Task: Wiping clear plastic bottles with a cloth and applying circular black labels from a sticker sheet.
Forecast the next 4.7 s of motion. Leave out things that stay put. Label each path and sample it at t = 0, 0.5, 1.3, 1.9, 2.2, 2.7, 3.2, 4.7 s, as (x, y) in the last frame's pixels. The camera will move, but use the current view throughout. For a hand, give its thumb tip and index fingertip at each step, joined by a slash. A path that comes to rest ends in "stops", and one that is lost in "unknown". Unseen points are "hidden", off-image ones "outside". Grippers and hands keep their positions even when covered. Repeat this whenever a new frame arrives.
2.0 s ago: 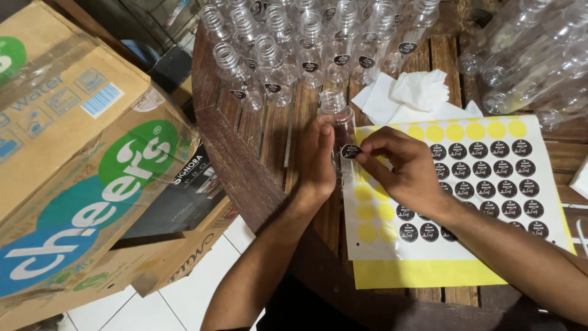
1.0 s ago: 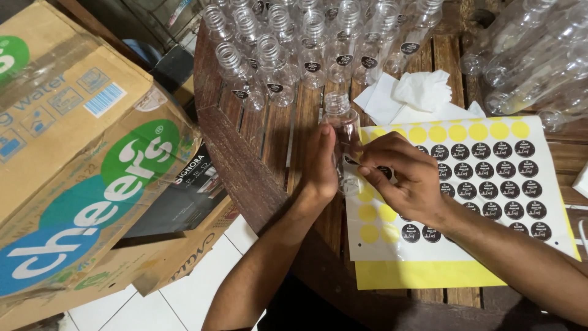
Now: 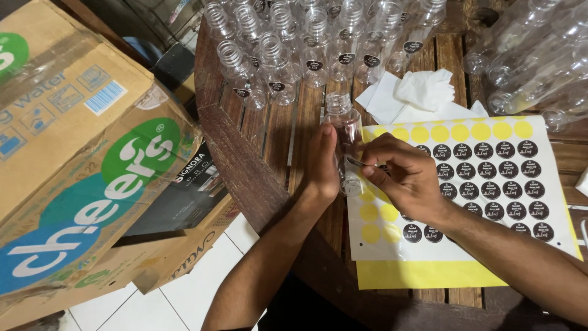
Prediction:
left hand: (332, 123)/(355, 131) (330, 124)/(354, 127) (331, 129)/(361, 126) (328, 128)/(362, 126) (328, 130)/(361, 127) (329, 130)/(360, 124) (334, 137)/(357, 122) (328, 140)/(352, 122)

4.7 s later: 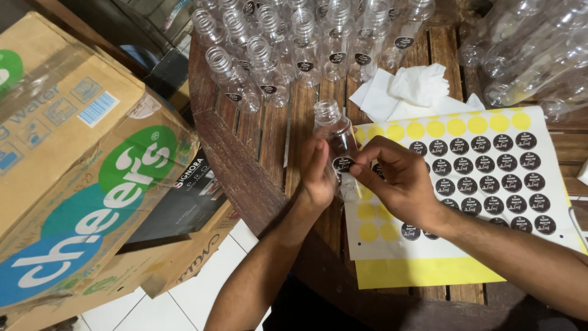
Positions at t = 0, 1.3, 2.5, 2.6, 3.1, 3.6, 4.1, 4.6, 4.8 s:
left hand: (320, 142)/(344, 122) (321, 140)/(348, 123) (348, 160)/(346, 129) (349, 161)/(345, 127) (343, 161)/(343, 124) (339, 162)/(353, 124) (339, 169)/(351, 123) (348, 162)/(352, 123) (340, 153)/(347, 119)
right hand: (353, 167)/(354, 169) (357, 165)/(354, 169) (358, 167)/(355, 169) (359, 167)/(356, 170) (357, 167)/(356, 169) (357, 166)/(363, 165) (355, 168)/(369, 162) (357, 160)/(367, 156) (371, 139)/(378, 127)

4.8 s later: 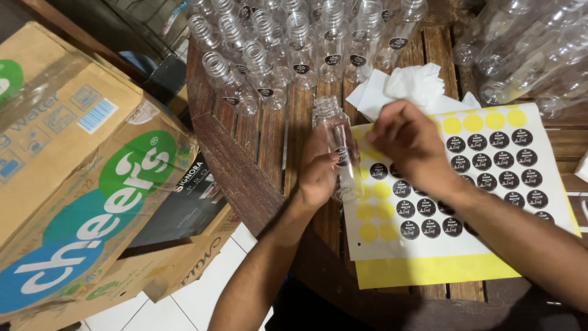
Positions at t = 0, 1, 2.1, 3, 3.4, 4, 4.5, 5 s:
clear plastic bottle: (337, 149) (340, 151) (347, 156) (347, 161) (340, 147) (360, 170) (364, 177) (360, 177)
round black label: (341, 156) (340, 152) hidden (344, 156) (329, 143) (356, 165) (361, 171) (352, 164)
crumpled white cloth: (414, 85) (400, 111) (330, 171) (364, 115) (350, 163) (369, 162) stops
sticker sheet with black labels: (458, 183) (458, 183) (446, 189) (445, 191) (445, 191) (445, 191) (440, 193) (438, 197)
left hand: (339, 154)/(345, 120) (331, 137)/(344, 125) (334, 129)/(359, 153) (331, 126)/(366, 128) (321, 122)/(345, 120) (352, 130)/(371, 129) (355, 142)/(379, 140) (353, 130)/(375, 133)
right hand: (369, 139)/(375, 127) (394, 111)/(395, 101) (360, 193)/(337, 179) (373, 146)/(363, 126) (357, 183)/(343, 175) (364, 179)/(345, 147) (372, 170)/(347, 140) (368, 177)/(354, 162)

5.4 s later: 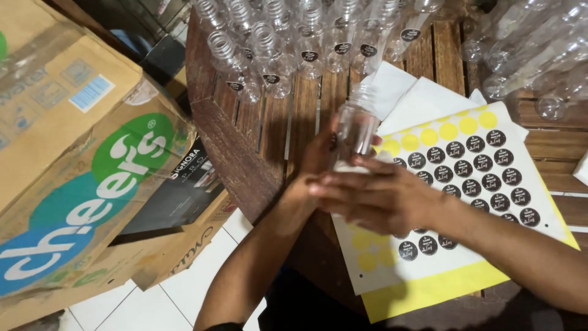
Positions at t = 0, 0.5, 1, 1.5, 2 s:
clear plastic bottle: (354, 140) (367, 151) (362, 144) (360, 145) (363, 151)
crumpled white cloth: (354, 169) (358, 164) (363, 159) (341, 175) (357, 155)
sticker sheet with black labels: (443, 196) (437, 198) (432, 201) stops
left hand: (337, 123)/(368, 133) (348, 118)/(374, 119) (347, 122)/(369, 129) (348, 113)/(345, 143) (325, 174)/(364, 154)
right hand: (340, 212)/(325, 206) (378, 162)/(366, 145) (361, 215)/(340, 199) (350, 194)/(339, 185) (351, 161)/(348, 158)

